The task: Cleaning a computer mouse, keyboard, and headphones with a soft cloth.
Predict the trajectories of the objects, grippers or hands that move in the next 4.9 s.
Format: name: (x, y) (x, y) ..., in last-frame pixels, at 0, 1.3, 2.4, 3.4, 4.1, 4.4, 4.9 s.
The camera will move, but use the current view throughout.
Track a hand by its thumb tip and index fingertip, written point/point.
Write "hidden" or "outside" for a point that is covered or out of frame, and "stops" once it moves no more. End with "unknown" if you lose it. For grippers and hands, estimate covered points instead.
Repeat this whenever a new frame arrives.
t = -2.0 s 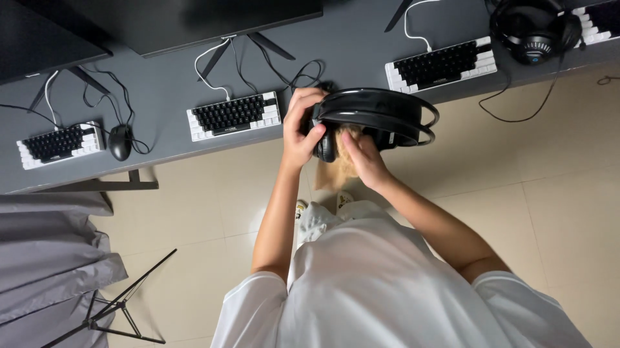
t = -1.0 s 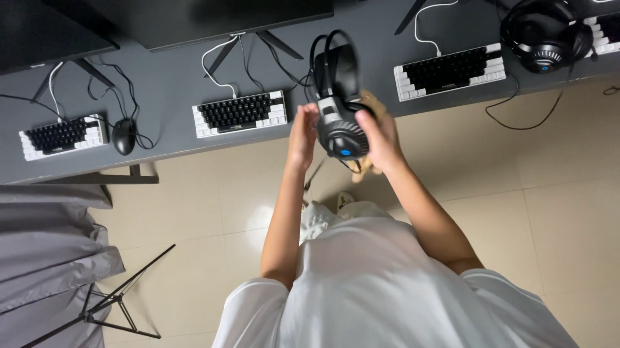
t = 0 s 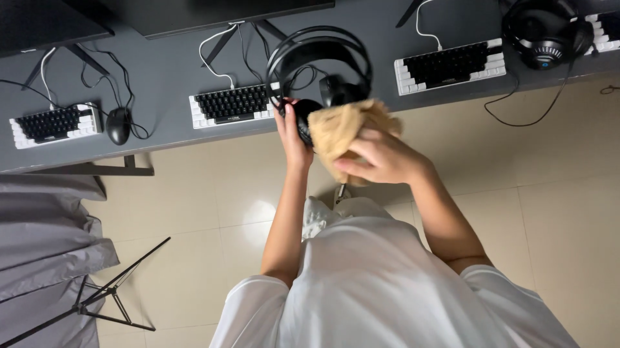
black over-ear headphones: (318, 82) (391, 109) (368, 91) (362, 129) (366, 126) (371, 127) (365, 124)
tan cleaning cloth: (347, 133) (355, 147) (353, 128) (368, 115) (375, 109) (368, 121) (362, 118)
left hand: (284, 108)/(286, 98) (347, 119)/(337, 96) (311, 102)/(325, 93) (348, 135)/(334, 119) (349, 150)/(342, 128) (358, 156)/(350, 120) (365, 149)/(355, 120)
right hand: (340, 158)/(343, 147) (365, 136)/(357, 131) (337, 149)/(341, 137) (358, 138)/(355, 125) (377, 120)/(376, 118) (358, 143)/(359, 138) (374, 114)/(366, 119)

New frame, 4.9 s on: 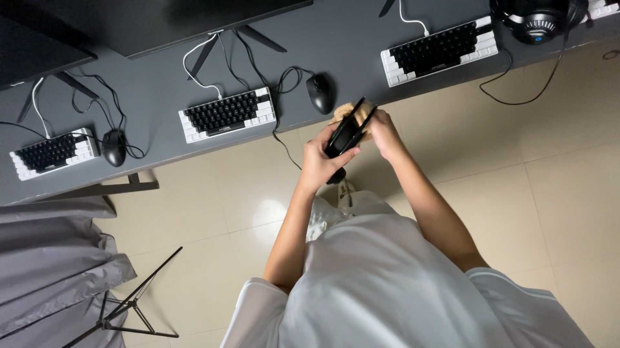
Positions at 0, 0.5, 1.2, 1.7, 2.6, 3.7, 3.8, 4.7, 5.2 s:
black over-ear headphones: (346, 137) (322, 118) (327, 90) (333, 85) (313, 68) (266, 161) (266, 161) (266, 161) hidden
tan cleaning cloth: (355, 117) (359, 118) (372, 134) (365, 127) (368, 81) (224, 227) (217, 233) (209, 176) (204, 166)
left hand: (359, 150)/(346, 122) (317, 123)/(304, 102) (295, 78)/(303, 67) (326, 100)/(301, 94) (314, 97)/(287, 83) (178, 232)/(179, 228) (170, 233)/(172, 229) (181, 164)/(180, 163) (223, 150)/(208, 148)
right hand: (366, 112)/(359, 118) (378, 103)/(368, 100) (351, 113)/(353, 101) (355, 93)/(352, 101) (369, 70)/(371, 63) (245, 204)/(245, 211) (245, 226)/(235, 220) (208, 156)/(201, 166) (193, 148)/(188, 156)

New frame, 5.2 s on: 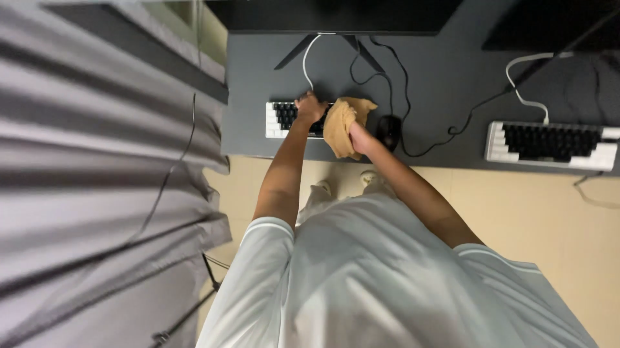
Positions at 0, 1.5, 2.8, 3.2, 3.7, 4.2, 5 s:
tan cleaning cloth: (344, 124) (364, 82) (345, 107) (350, 102) (381, 112) (345, 129) (344, 128)
black and white keyboard: (310, 119) (310, 119) (310, 119) (310, 119) (350, 129) (365, 164) (353, 182)
left hand: (327, 101)/(310, 91) (361, 88)/(362, 84) (349, 73)/(353, 74) (330, 61)/(331, 49) (304, 150)/(304, 102) (322, 168)/(329, 119) (347, 172)/(325, 98)
right hand: (346, 102)/(328, 104) (367, 58)/(367, 58) (334, 111)/(332, 108) (346, 104)/(347, 102) (392, 114)/(391, 104) (334, 137)/(335, 123) (337, 146)/(340, 122)

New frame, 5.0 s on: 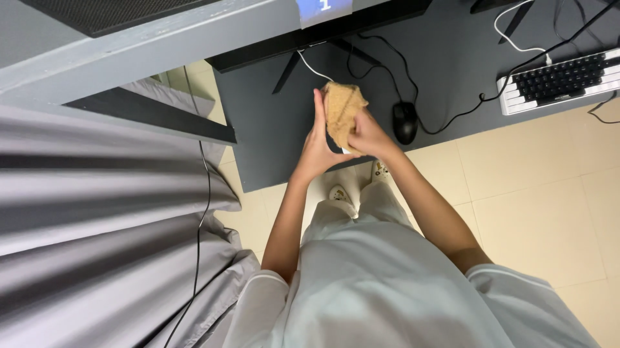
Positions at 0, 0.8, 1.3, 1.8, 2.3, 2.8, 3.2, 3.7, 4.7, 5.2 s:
tan cleaning cloth: (343, 113) (347, 125) (312, 138) (340, 138) (350, 127) (351, 115) (347, 109) (368, 104) (331, 132) (356, 119)
black and white keyboard: (346, 140) (326, 125) (339, 127) (359, 122) (354, 132) (349, 129) (326, 143) (316, 127) (327, 128) (331, 137)
left hand: (360, 152)/(311, 89) (326, 152)/(296, 103) (282, 137)/(291, 129) (320, 152)/(324, 144) (320, 150)/(326, 149) (326, 145)/(326, 142) (296, 157)/(299, 155) (268, 151)/(274, 143) (314, 124)/(313, 113) (316, 125)/(315, 117)
right hand: (343, 133)/(337, 109) (338, 154)/(334, 134) (303, 165)/(299, 144) (327, 156)/(326, 143) (351, 143)/(351, 127) (334, 123)/(335, 108) (344, 106)/(347, 103) (359, 104)/(353, 92) (327, 139)/(324, 126) (336, 145)/(339, 112)

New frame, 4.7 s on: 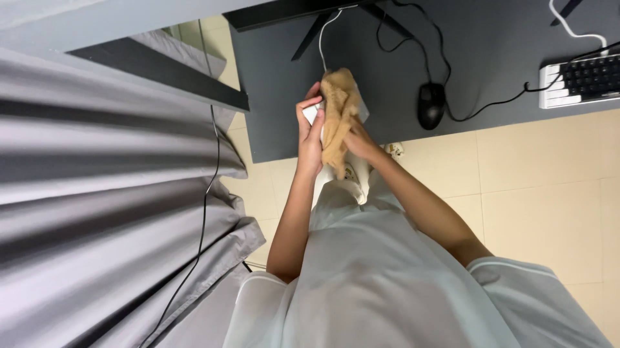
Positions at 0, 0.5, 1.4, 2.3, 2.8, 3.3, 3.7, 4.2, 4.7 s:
tan cleaning cloth: (339, 116) (366, 103) (432, 125) (430, 134) (432, 128) (404, 100) (384, 55) (315, 15) (325, 17)
black and white keyboard: (334, 114) (337, 124) (378, 109) (285, 92) stops
left hand: (320, 109)/(320, 97) (322, 110)/(322, 101) (387, 137)/(384, 83) (370, 84)/(359, 64) (343, 54)/(332, 48) (326, 52)/(319, 46) (326, 56)/(317, 55) (315, 46)/(315, 46) (313, 52)/(313, 51)
right hand: (335, 123)/(332, 109) (344, 130)/(349, 95) (411, 119)/(416, 110) (428, 118)/(426, 117) (422, 121)/(419, 122) (402, 92)/(404, 91) (389, 67)/(381, 48) (308, 26)/(308, 19) (319, 19)/(320, 10)

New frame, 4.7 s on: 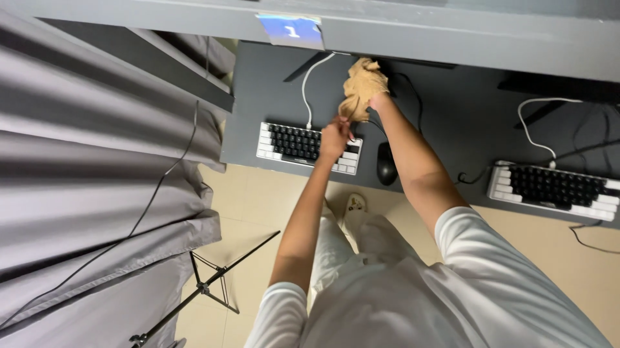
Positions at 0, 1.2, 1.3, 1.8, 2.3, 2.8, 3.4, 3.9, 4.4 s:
tan cleaning cloth: (363, 89) (399, 177) (402, 180) (418, 136) (403, 175) (419, 158) (406, 198) (379, 196) (385, 238)
black wired mouse: (387, 164) hidden hidden (388, 166) (366, 141) (391, 152) hidden hidden (352, 163)
left hand: (348, 121)/(347, 120) (343, 80)/(346, 80) (349, 82)/(353, 83) (375, 170)/(384, 150) (362, 142)/(360, 134) (399, 164)/(404, 144) (366, 149)/(403, 155) (357, 167)/(376, 170) (365, 160)/(359, 146)
right hand: (357, 88)/(361, 81) (390, 161)/(384, 169) (390, 166)/(385, 167) (438, 124)/(429, 113) (384, 180)/(398, 160) (421, 149)/(418, 136) (380, 213)/(399, 192) (361, 205)/(376, 194) (373, 230)/(390, 221)

